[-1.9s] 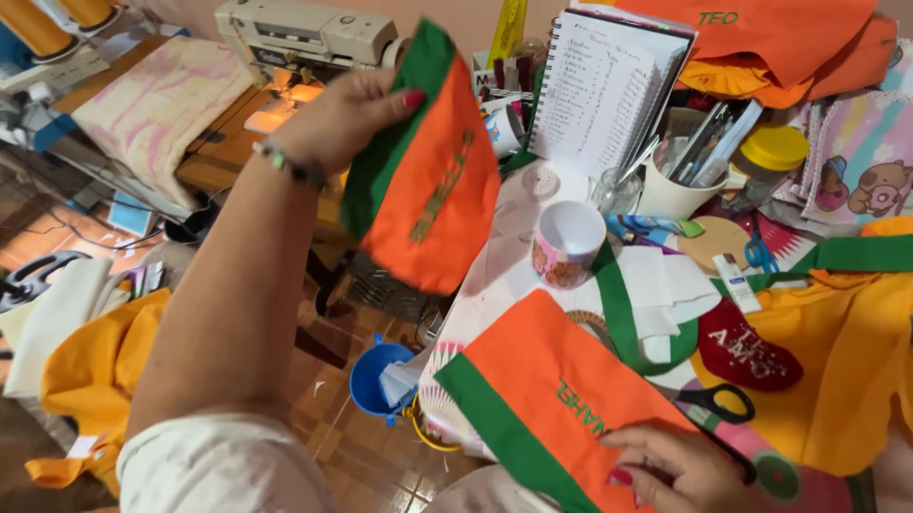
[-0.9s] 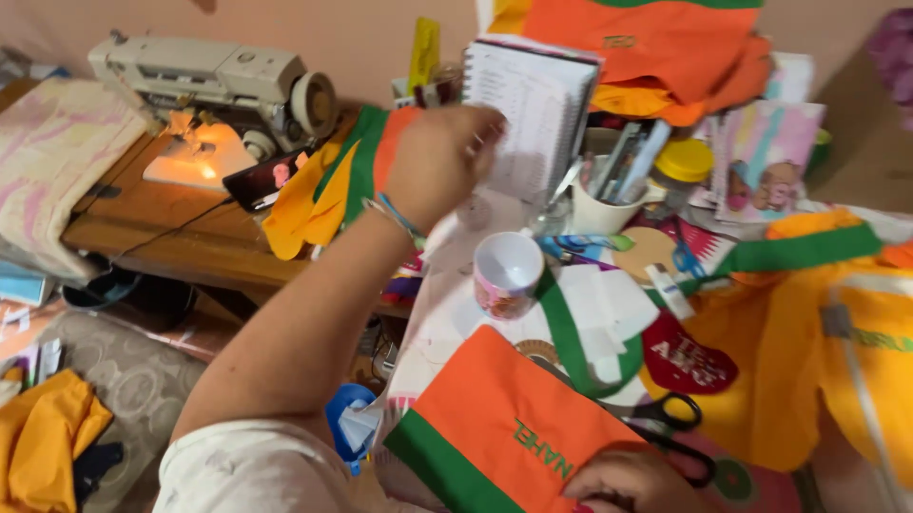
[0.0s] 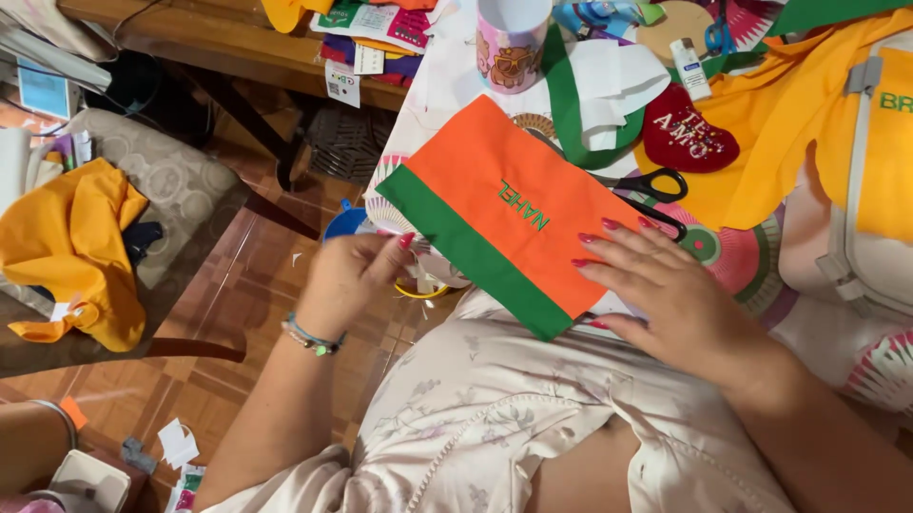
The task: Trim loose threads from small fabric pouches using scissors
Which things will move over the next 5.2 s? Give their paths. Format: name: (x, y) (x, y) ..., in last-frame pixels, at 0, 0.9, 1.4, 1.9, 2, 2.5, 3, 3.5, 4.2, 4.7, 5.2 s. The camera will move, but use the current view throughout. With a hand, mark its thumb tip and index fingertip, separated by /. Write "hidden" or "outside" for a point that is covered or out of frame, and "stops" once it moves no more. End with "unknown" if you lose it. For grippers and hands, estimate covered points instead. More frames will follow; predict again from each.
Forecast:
orange and green pouch embroidered NAHEL: (506, 214) (639, 305) (590, 267) (584, 258) (576, 262) (567, 270) (571, 264) (573, 313) (612, 290) (571, 263) (631, 329)
left hand: (410, 239)/(411, 270) (500, 295)/(515, 279) (433, 199)/(412, 223) (320, 168)/(310, 169) (315, 216)/(272, 172) (432, 251)/(437, 284) (370, 325)/(357, 312) (614, 414)/(634, 267) (547, 295)/(572, 224) (470, 181)/(458, 122) (631, 275)/(641, 248)
right hand: (599, 318)/(579, 267) (758, 291)/(742, 269) (746, 238)/(722, 231) (706, 235)/(699, 223) (696, 238)/(688, 226) (683, 237)/(687, 240) (683, 242)/(681, 243) (626, 322)/(616, 248) (678, 252)/(676, 225) (691, 219)/(743, 190) (676, 284)/(689, 283)

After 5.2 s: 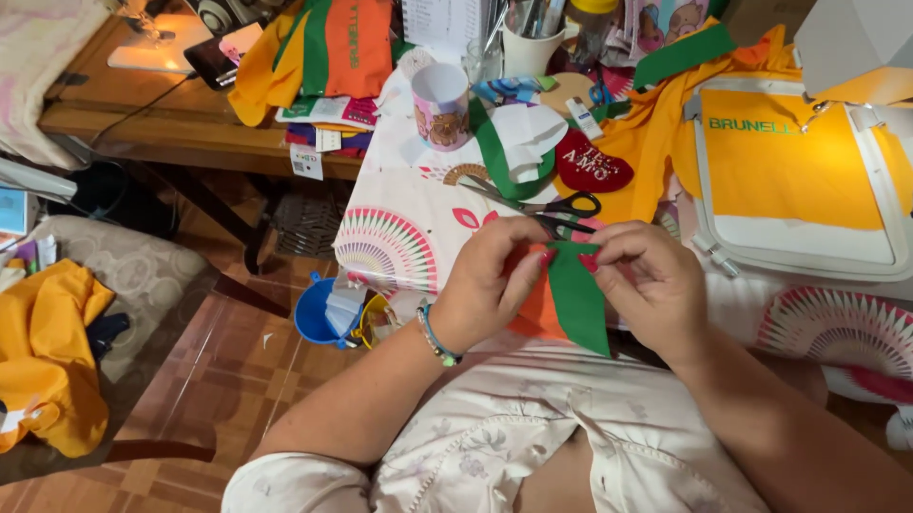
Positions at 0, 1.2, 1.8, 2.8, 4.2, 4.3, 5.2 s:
orange and green pouch embroidered NAHEL: (559, 299) (544, 307) (531, 283) (543, 291) stops
left hand: (547, 253)/(550, 231) (549, 266)/(556, 263) (532, 246)/(536, 245) (533, 251)/(536, 248) (537, 240)/(546, 253) (537, 240)/(546, 253) (535, 243)/(544, 245)
right hand: (587, 261)/(595, 258) (573, 273)/(572, 265) (611, 185)/(610, 162) (592, 178)/(588, 172) (568, 240)/(575, 243) (568, 241)/(574, 243) (558, 247)/(556, 248)

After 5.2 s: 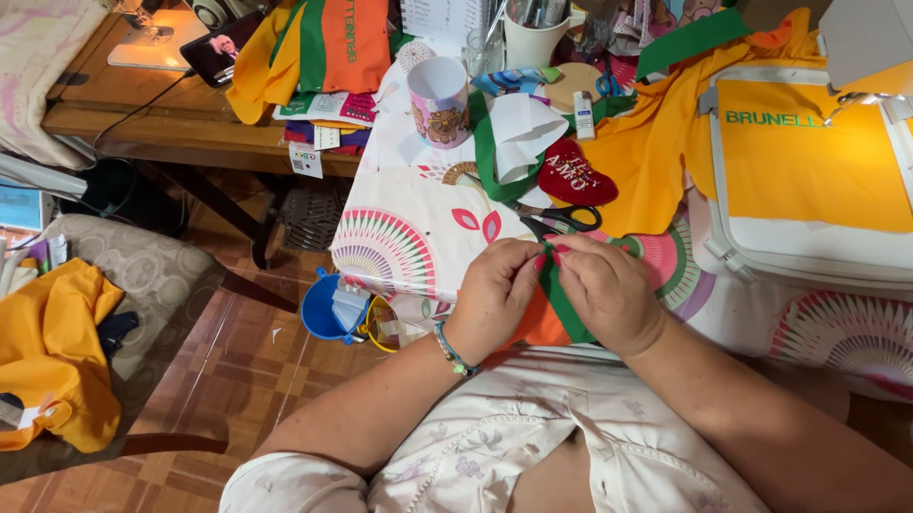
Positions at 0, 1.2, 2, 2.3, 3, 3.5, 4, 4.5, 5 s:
orange and green pouch embroidered NAHEL: (549, 308) (559, 310) (560, 307) (557, 308) (551, 316) (535, 300) (526, 297) (526, 302) (519, 306)
left hand: (537, 253)/(547, 255) (550, 265)/(571, 258) (553, 271)/(570, 260) (550, 268)/(569, 261) (545, 276)/(568, 273) (498, 262)/(506, 238) (503, 262)/(508, 253) (504, 262)/(510, 255) (506, 257)/(515, 258)
right hand: (562, 257)/(560, 257) (586, 247)/(600, 244) (591, 249)/(598, 238) (586, 255)/(592, 236) (591, 266)/(589, 240) (582, 232)/(584, 207) (593, 192)/(592, 181) (602, 185)/(597, 176) (533, 239)/(534, 242)

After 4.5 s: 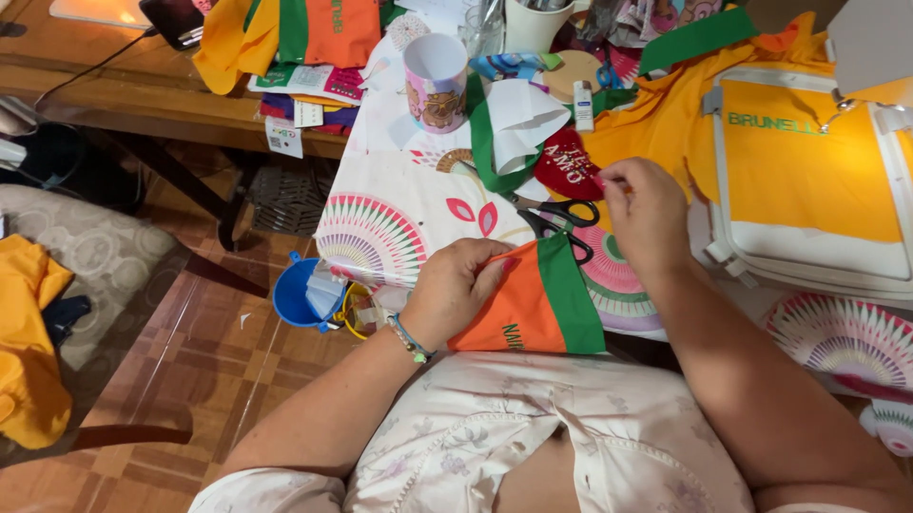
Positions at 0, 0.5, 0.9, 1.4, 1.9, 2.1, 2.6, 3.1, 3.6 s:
orange and green pouch embroidered NAHEL: (531, 302) (524, 307) (529, 304) (537, 304) (537, 307) (541, 305) (553, 306) stops
left hand: (509, 260)/(515, 252) (512, 255)/(521, 256) (517, 256)/(525, 246) (514, 257)/(519, 262) (515, 257)/(510, 269) (516, 265)/(510, 258) (530, 287)/(549, 296) (530, 284)/(549, 287) (517, 272)/(524, 252)
right hand: (607, 182)/(603, 174) (542, 238)/(543, 241) (545, 246)/(549, 244) (550, 257)/(554, 254) (550, 263)/(551, 263) (543, 268)/(548, 268) (560, 278)/(569, 276) (555, 285)/(561, 249) (566, 271)/(566, 260)

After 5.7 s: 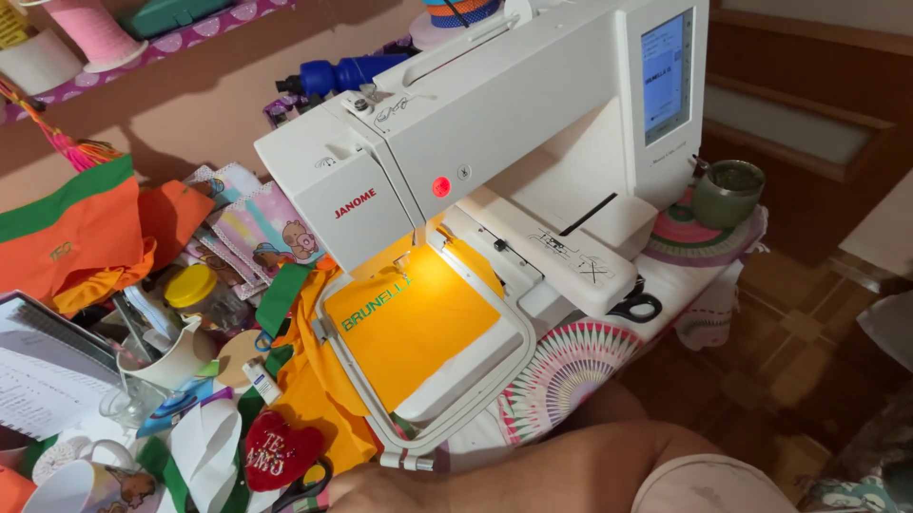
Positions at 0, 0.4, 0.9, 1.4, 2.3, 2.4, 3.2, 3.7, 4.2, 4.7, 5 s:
right hand: outside outside outside (300, 484)/(288, 481) (305, 441)/(294, 435) (304, 440)/(296, 435) (289, 486)/(292, 476) outside outside outside outside

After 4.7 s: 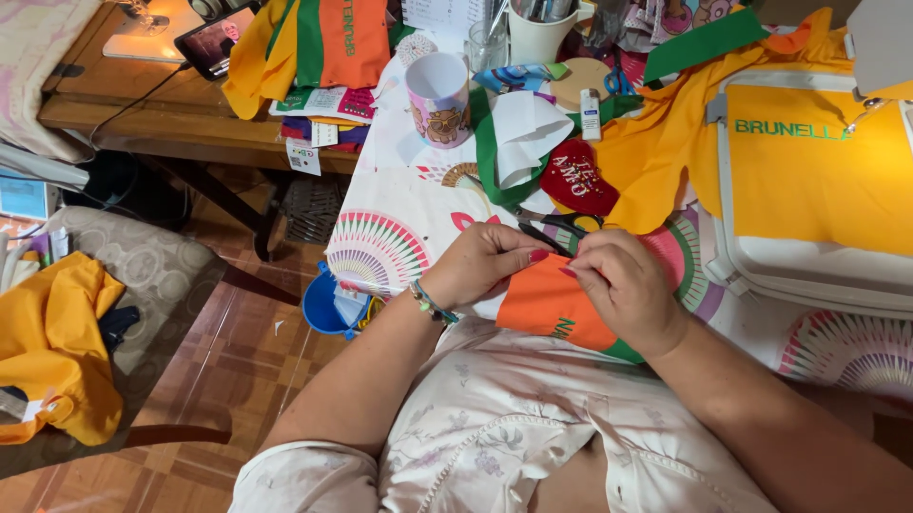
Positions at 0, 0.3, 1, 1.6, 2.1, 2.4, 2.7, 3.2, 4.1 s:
orange and green pouch embroidered NAHEL: (556, 305) (559, 309) (557, 311) (564, 316) (575, 325) (572, 322) (572, 322) (580, 330) (583, 334)
left hand: (543, 251)/(552, 251) (543, 261)/(554, 256) (540, 270)/(553, 275) (555, 265)/(567, 270) (557, 274)/(570, 279) (559, 271)/(570, 273) (564, 279)/(579, 281) (573, 297)/(583, 293) (567, 302)/(560, 286)
right hand: (574, 261)/(575, 261) (576, 266)/(578, 266) (578, 266)/(581, 264) (572, 270)/(575, 256) (586, 290)/(589, 278) (589, 286)/(589, 277) (587, 293)/(587, 284) (586, 302)/(593, 285) (580, 311)/(586, 301)

